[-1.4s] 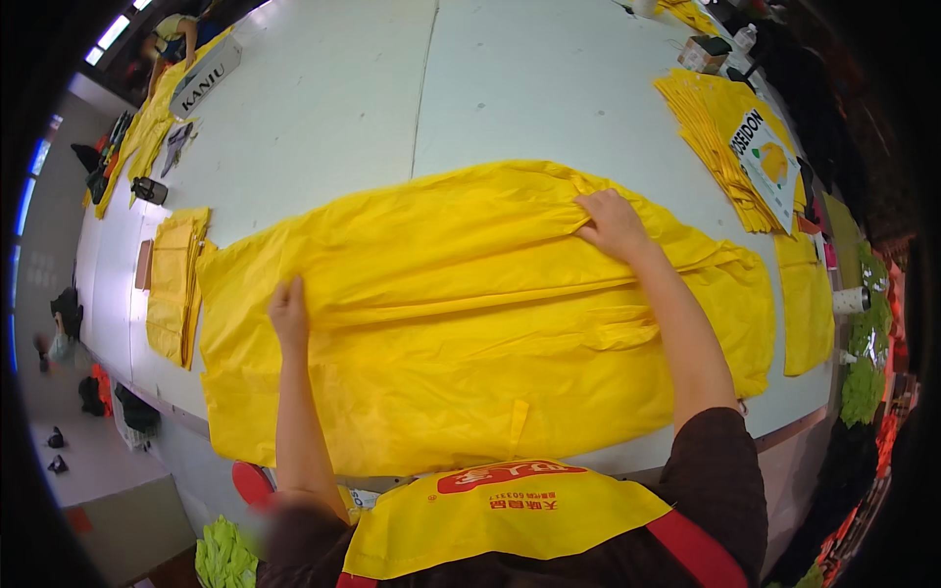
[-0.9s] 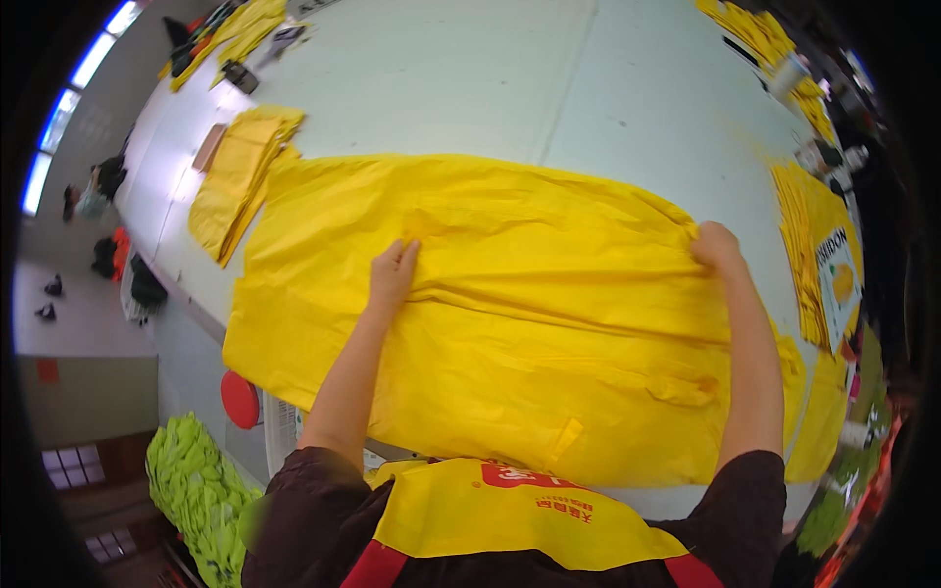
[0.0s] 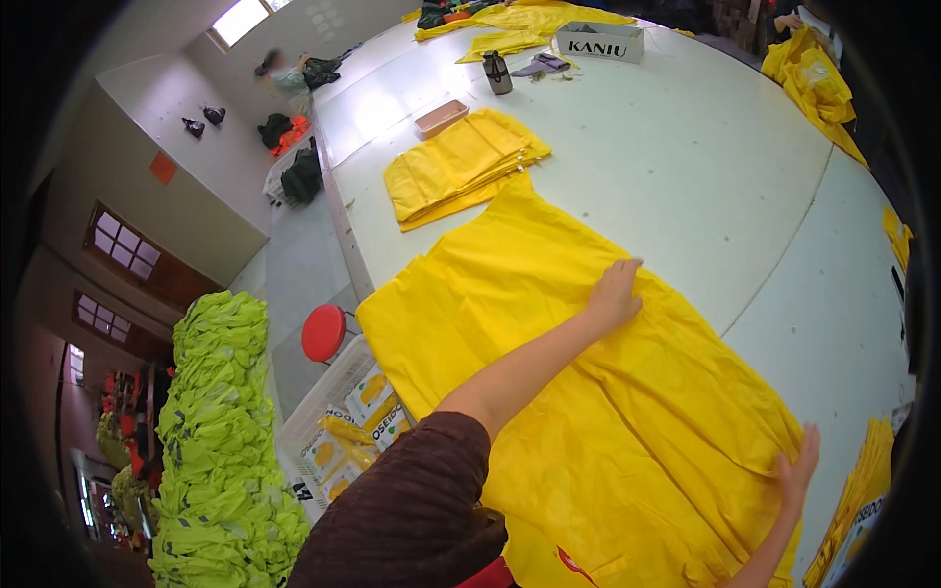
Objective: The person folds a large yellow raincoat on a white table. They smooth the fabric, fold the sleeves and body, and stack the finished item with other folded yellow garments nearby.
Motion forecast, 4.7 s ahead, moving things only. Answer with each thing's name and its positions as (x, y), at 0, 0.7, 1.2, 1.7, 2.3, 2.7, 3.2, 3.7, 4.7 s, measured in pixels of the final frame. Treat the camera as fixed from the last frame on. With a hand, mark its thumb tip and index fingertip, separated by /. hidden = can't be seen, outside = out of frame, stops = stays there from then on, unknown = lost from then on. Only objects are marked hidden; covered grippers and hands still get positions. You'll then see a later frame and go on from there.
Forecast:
large yellow raincoat: (588, 404) (608, 480) (558, 490) (553, 471) (525, 455) (458, 422) (481, 441) (531, 450) (476, 426)
left hand: (639, 297)/(637, 266) (537, 292)/(556, 286) (438, 419)/(451, 410) (395, 320)/(395, 304) (423, 285)/(428, 282) (326, 306)/(346, 291) (354, 278)/(375, 265) (390, 291)/(399, 280) (360, 243)/(360, 225)
right hand: (787, 459)/(808, 424) outside/(767, 582) outside outside (523, 368)/(536, 344) (419, 257)/(415, 293) (432, 365)/(420, 351) (497, 338)/(515, 316) (506, 395)/(514, 399)

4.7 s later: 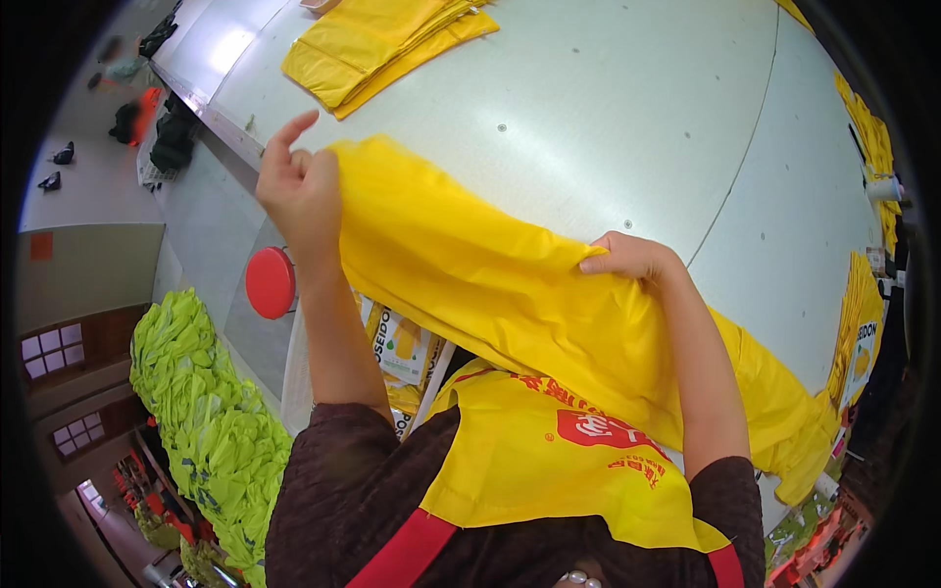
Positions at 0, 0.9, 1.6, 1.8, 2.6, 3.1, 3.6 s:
large yellow raincoat: (588, 323) (579, 316) (574, 309) (572, 311) (647, 316) (667, 323) (701, 359)
left hand: (326, 145)/(313, 121) (359, 268)/(356, 244) (385, 206)/(397, 188) (381, 199)/(384, 190) (556, 295)/(555, 272) (494, 285)/(475, 255) (553, 342)/(570, 321)
right hand: (577, 271)/(574, 271) (465, 226)/(458, 220) (472, 204)/(462, 196) (477, 205)/(477, 161) (523, 354)/(516, 321) (549, 250)/(557, 230) (515, 225)/(511, 217)

